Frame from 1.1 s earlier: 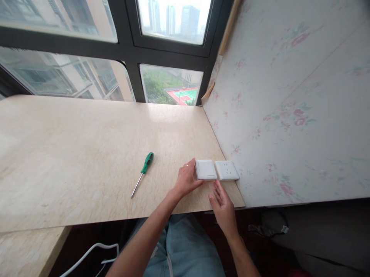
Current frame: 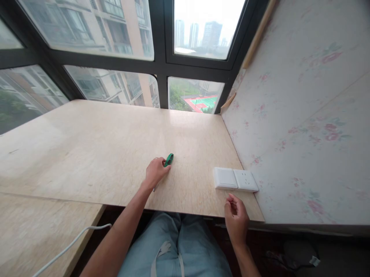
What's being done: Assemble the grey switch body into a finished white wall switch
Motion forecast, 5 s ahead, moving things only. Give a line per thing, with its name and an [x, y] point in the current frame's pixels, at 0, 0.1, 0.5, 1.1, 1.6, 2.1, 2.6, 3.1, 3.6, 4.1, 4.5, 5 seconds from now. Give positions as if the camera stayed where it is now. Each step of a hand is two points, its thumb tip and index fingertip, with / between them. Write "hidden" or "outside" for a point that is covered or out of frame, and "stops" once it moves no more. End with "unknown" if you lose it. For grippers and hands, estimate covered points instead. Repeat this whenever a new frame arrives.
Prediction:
white switch cover frame: [225, 178] [225, 178] [225, 178] [225, 178] [225, 178] [225, 178] [225, 178] [225, 178] [225, 178] [225, 178] [225, 178] [208, 178]
switch body with white rocker: [225, 178] [225, 178] [225, 178] [225, 178] [225, 178] [225, 178] [225, 178] [225, 178] [225, 178] [225, 178] [225, 178] [208, 179]
green-handled screwdriver: [167, 162] [168, 161] [210, 150] [234, 163] [229, 165] stops
white power socket: [246, 180] [246, 180] [246, 180] [246, 180] [246, 180] [246, 180] [246, 180] [246, 180] [246, 180] [241, 179] [239, 181] [230, 183]
left hand: [168, 166]/[165, 163] [169, 164]/[168, 165] [210, 154]/[208, 154] [235, 165]/[232, 163] [216, 152]/[215, 154] [154, 169]/[156, 168] [159, 172]/[161, 171] [159, 173]/[161, 171] [159, 171]/[161, 169] [160, 172]/[161, 169] [198, 185]/[195, 168] [203, 190]/[201, 161]
right hand: [228, 202]/[228, 196] [228, 202]/[227, 196] [228, 203]/[225, 196] [227, 201]/[220, 199] [227, 202]/[221, 200] [188, 181]/[183, 181] [186, 183]/[182, 184] [187, 184]/[181, 183] [202, 190]/[198, 192] [242, 192]/[231, 167] [242, 191]/[231, 170] [234, 195]/[223, 172]

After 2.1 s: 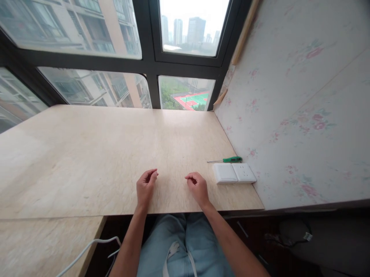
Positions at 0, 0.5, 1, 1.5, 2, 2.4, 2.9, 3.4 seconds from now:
white switch cover frame: [225, 172] [225, 172] [225, 172] [225, 172] [225, 172] [225, 172] [209, 176] [155, 180]
switch body with white rocker: [225, 173] [225, 173] [225, 173] [225, 173] [225, 173] [225, 173] [209, 176] [155, 181]
white power socket: [244, 172] [244, 172] [244, 172] [244, 172] [239, 173] [238, 175] [230, 179] [179, 178]
left hand: [155, 172]/[156, 171] [160, 175]/[161, 174] [160, 176]/[162, 174] [160, 174]/[161, 172] [160, 175]/[161, 172] [200, 183]/[196, 167] [205, 188]/[200, 159] [155, 191]/[143, 166]
right hand: [190, 180]/[185, 181] [188, 183]/[184, 184] [189, 183]/[184, 184] [205, 188]/[201, 190] [241, 185]/[229, 162] [241, 184]/[229, 165] [235, 189]/[223, 168] [185, 187]/[174, 170]

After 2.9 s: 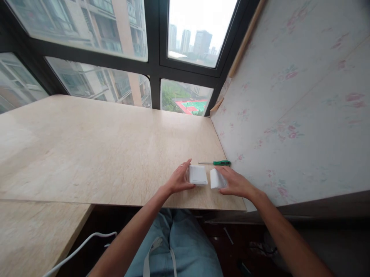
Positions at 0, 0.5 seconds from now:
white switch cover frame: [198, 175] [146, 174]
switch body with white rocker: [198, 175] [146, 175]
white power socket: [217, 178] [170, 173]
left hand: [194, 186]/[192, 159] [145, 185]/[136, 160]
right hand: [221, 189]/[212, 168] [174, 183]/[166, 167]

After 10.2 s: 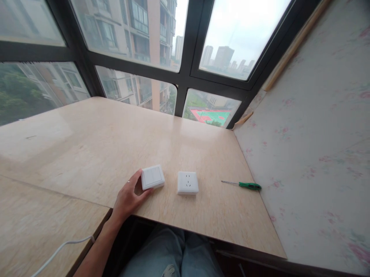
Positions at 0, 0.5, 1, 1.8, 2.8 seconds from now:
white switch cover frame: [153, 177] [153, 177] [154, 178] [145, 185] [139, 186]
switch body with white rocker: [153, 178] [153, 177] [154, 178] [145, 185] [141, 187]
left hand: [150, 187]/[142, 171] [150, 187]/[142, 171] [150, 189]/[143, 171] [145, 197]/[133, 168] [144, 197]/[139, 173]

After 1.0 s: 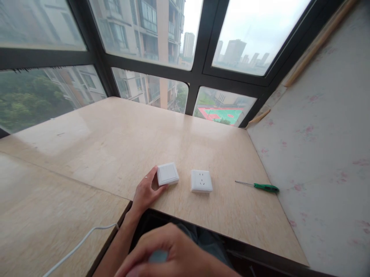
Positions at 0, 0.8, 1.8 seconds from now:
white switch cover frame: [168, 174] [161, 181] [156, 181]
switch body with white rocker: [168, 174] [161, 181] [157, 182]
left hand: [165, 184]/[157, 167] [162, 192]/[149, 164] [161, 192]/[155, 169]

